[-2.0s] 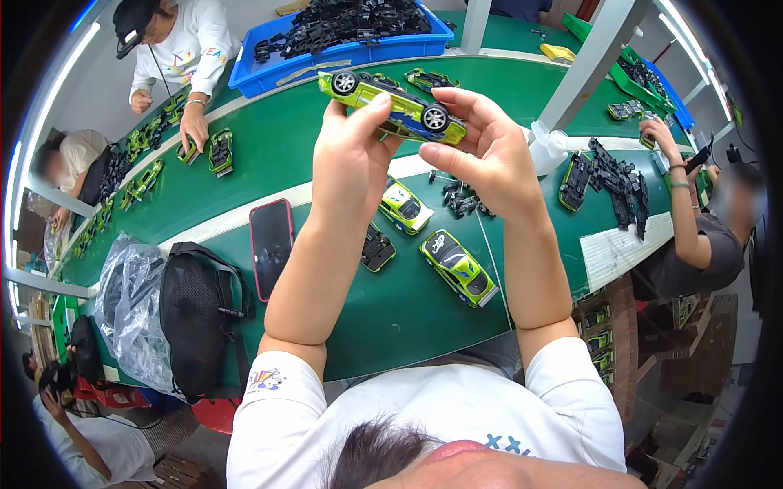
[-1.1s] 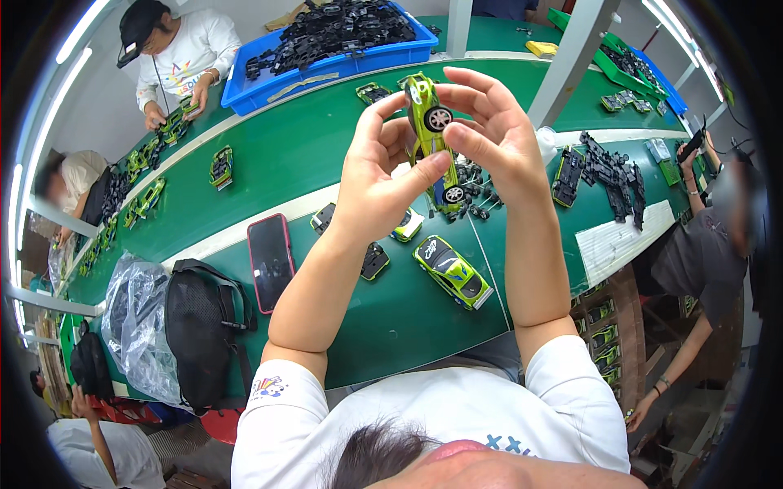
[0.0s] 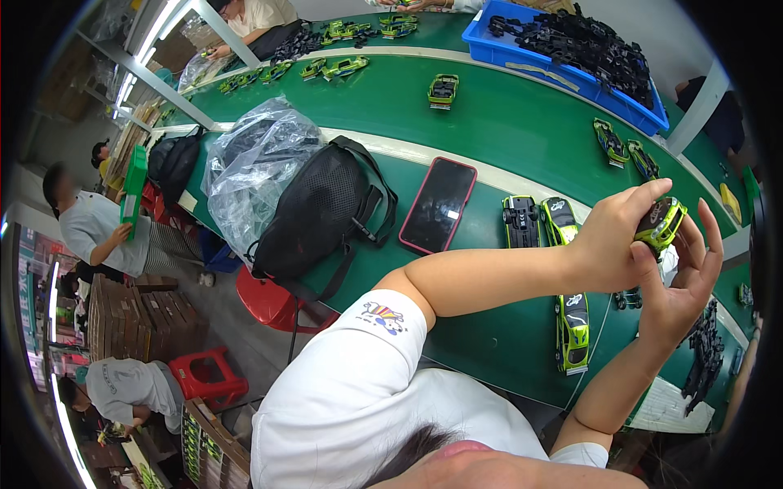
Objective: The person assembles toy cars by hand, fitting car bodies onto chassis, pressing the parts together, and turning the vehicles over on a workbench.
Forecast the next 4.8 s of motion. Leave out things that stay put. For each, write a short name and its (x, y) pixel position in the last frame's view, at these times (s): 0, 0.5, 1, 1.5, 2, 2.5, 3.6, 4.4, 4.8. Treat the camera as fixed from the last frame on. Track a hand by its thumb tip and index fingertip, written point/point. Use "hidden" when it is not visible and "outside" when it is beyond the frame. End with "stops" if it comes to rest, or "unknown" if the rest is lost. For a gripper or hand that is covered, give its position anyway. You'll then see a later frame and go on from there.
lime green toy car: (659, 226) (664, 231) (673, 229) (688, 220) (698, 218) (693, 207) (686, 211) (684, 217) (685, 221)
left hand: (654, 256)/(664, 182) (662, 273)/(665, 188) (657, 256)/(660, 162) (660, 257)/(659, 160) (662, 259)/(671, 163) (656, 250)/(657, 159) (656, 240)/(653, 145) (660, 264)/(665, 166) (660, 261)/(667, 161)
right hand: (636, 245)/(695, 203) (639, 253)/(698, 206) (654, 244)/(703, 218) (674, 238)/(708, 222) (691, 234)/(716, 218) (679, 224)/(707, 214) (674, 230)/(701, 215) (676, 237)/(708, 215) (674, 240)/(710, 218)

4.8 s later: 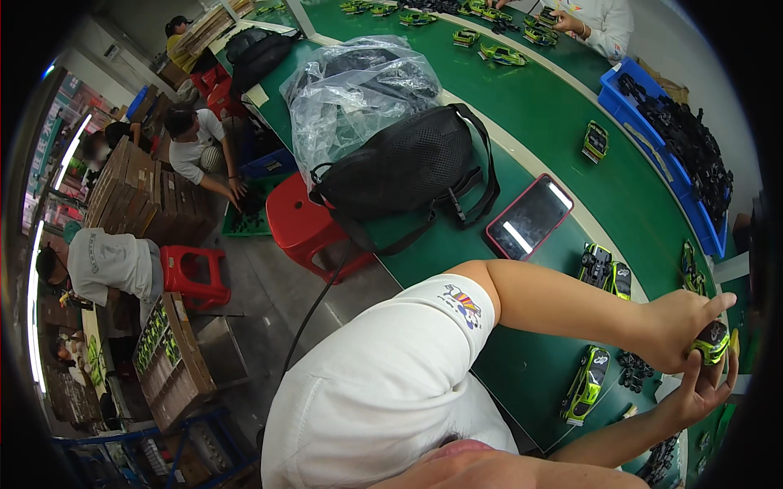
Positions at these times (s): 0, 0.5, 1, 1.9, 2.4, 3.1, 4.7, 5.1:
lime green toy car: (711, 342) (703, 330) (691, 330) (697, 316) (694, 314) (679, 300) (684, 317) (694, 312)
left hand: (681, 363)/(722, 291) (676, 339)/(721, 263) (675, 340)/(716, 281) (688, 320)/(715, 260) (682, 328)/(710, 264) (678, 317)/(695, 252) (685, 303)/(710, 316) (677, 327)/(707, 272)
right hand: (697, 352)/(726, 351) (682, 332)/(730, 325) (672, 332)/(731, 327) (681, 329)/(731, 328) (676, 328)/(720, 327) (676, 323)/(715, 302) (667, 353)/(722, 334) (674, 334)/(725, 328)

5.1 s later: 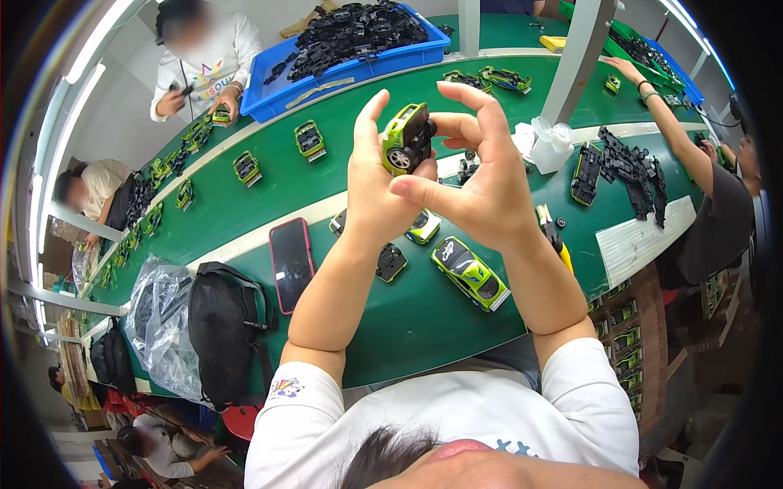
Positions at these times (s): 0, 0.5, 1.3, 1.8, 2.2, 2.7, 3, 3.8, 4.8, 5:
left hand: (428, 161)/(386, 98) (433, 162)/(378, 92) (419, 145)/(358, 89) (422, 145)/(359, 88) (425, 143)/(366, 89) (426, 143)/(374, 93) (430, 146)/(375, 92) (419, 141)/(371, 92) (419, 149)/(375, 92) (413, 148)/(371, 92)
right hand: (400, 190)/(443, 89) (407, 175)/(450, 89) (393, 177)/(434, 107) (391, 170)/(442, 105) (390, 169)/(439, 105) (393, 177)/(439, 108) stops

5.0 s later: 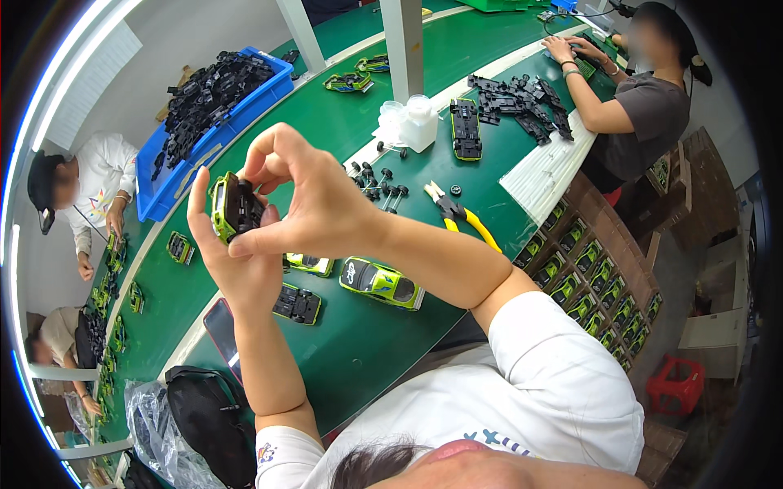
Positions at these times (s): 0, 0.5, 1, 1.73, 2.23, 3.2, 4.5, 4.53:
lime green toy car: (236, 208) (235, 209) (235, 215) (245, 204) (243, 200) (237, 235) (326, 341) (335, 349)
left hand: (260, 206)/(202, 176) (265, 207)/(205, 174) (265, 210)/(195, 175) (272, 207)/(193, 175) (271, 201)/(201, 172) (280, 226)/(214, 207) (344, 328)/(280, 304) (353, 337)/(288, 313)
right hand: (239, 251)/(256, 169) (239, 255)/(256, 173) (239, 265)/(254, 174) (248, 248)/(264, 158) (244, 249)/(256, 160) (242, 278)/(239, 189) (336, 360)/(321, 296) (345, 368)/(330, 307)

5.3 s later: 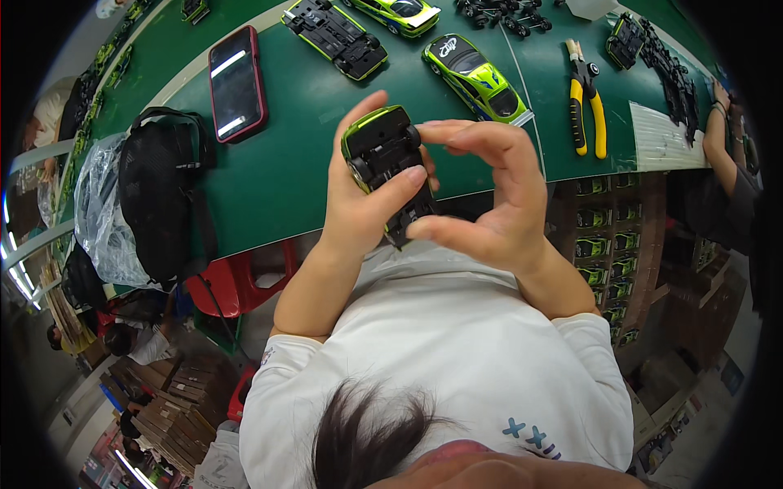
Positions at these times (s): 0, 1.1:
left hand: (419, 168)/(373, 93) (392, 179)/(409, 117)
right hand: (412, 219)/(459, 130) (535, 198)/(460, 113)

